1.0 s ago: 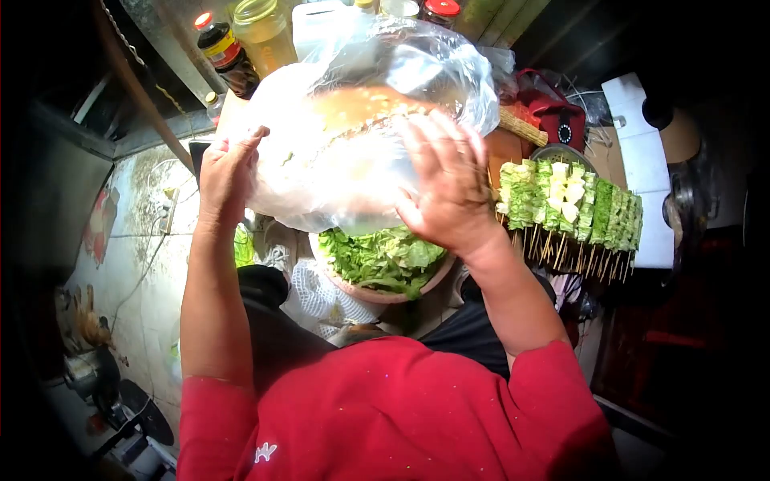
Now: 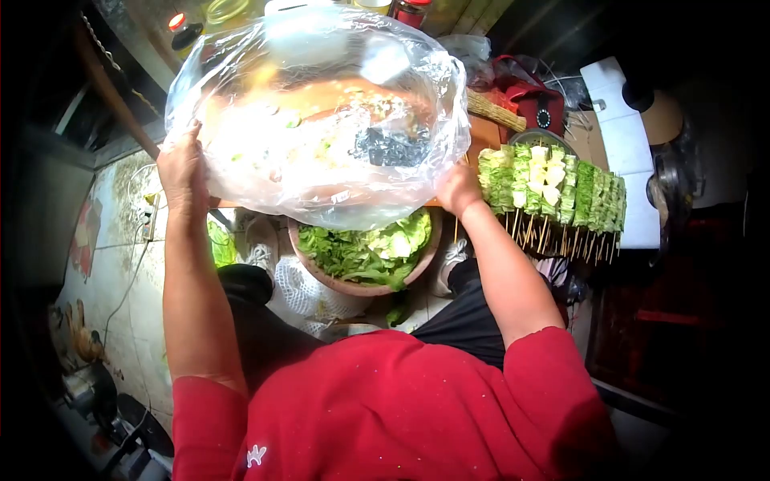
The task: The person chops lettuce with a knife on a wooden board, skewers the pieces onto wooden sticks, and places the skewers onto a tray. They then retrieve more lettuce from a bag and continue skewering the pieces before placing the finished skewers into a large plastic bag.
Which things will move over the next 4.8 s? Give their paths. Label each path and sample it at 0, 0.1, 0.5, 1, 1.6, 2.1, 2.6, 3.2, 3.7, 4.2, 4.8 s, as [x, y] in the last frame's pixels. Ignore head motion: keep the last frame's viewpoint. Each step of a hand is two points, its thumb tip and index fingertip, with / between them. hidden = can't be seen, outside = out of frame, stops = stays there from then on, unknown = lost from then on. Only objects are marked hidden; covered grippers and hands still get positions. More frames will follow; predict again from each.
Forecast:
cleaver with wooden handle: [395, 147] [395, 147] [399, 150] [450, 156] stops
bunch of lettuce skewers: [544, 178] [544, 178] [544, 178] [544, 178] [544, 178] [544, 178] [544, 178] [545, 181] [558, 179] [331, 130] [275, 142]
left hand: [193, 123]/[197, 123] [195, 123]/[200, 123] [196, 120]/[200, 122] [204, 115]/[207, 119] [218, 117]/[220, 117] [215, 122]/[223, 121] [239, 127]/[219, 118] [246, 132]/[229, 106] [238, 147]/[234, 125] [233, 145]/[227, 127] [223, 155]/[217, 137]
right hand: [435, 169]/[439, 160] [427, 183]/[433, 169] [420, 189]/[421, 173] [444, 184]/[458, 179] [360, 206]/[357, 185] [386, 204]/[378, 178] [548, 235]/[553, 231] [526, 227]/[526, 229] [548, 222]/[541, 214] [349, 179]/[340, 184] [293, 174]/[287, 177]

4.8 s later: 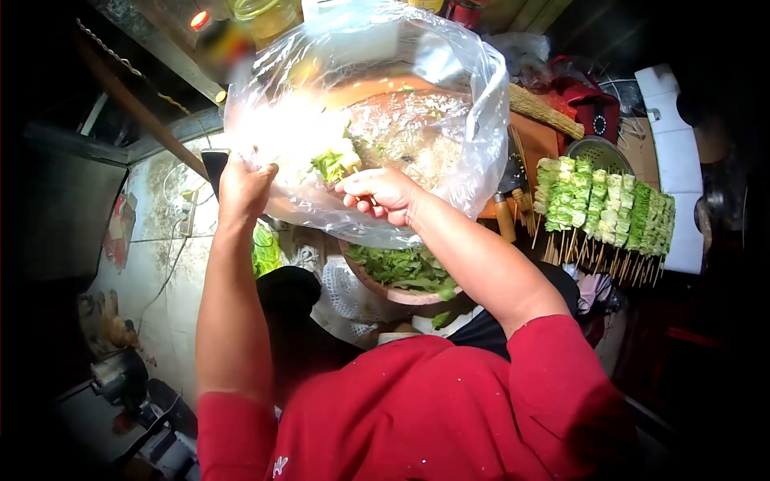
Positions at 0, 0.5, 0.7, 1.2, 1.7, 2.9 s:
large clear plastic bag: [367, 123] [356, 132] [355, 131] [358, 135] [355, 136] [348, 133]
bunch of lettuce skewers: [325, 150] [316, 160] [314, 165] [315, 162] [311, 166] [305, 170]
left hand: [266, 166]/[259, 146] [270, 169]/[261, 153] [272, 169]/[262, 153] [273, 177]/[265, 162] [272, 177]/[266, 161] [263, 151]/[251, 134]
right hand: [346, 188]/[339, 190] [334, 202]/[327, 202] [336, 207]/[335, 208] [329, 198]/[325, 201] [332, 203]/[333, 208] [338, 197]/[341, 197]

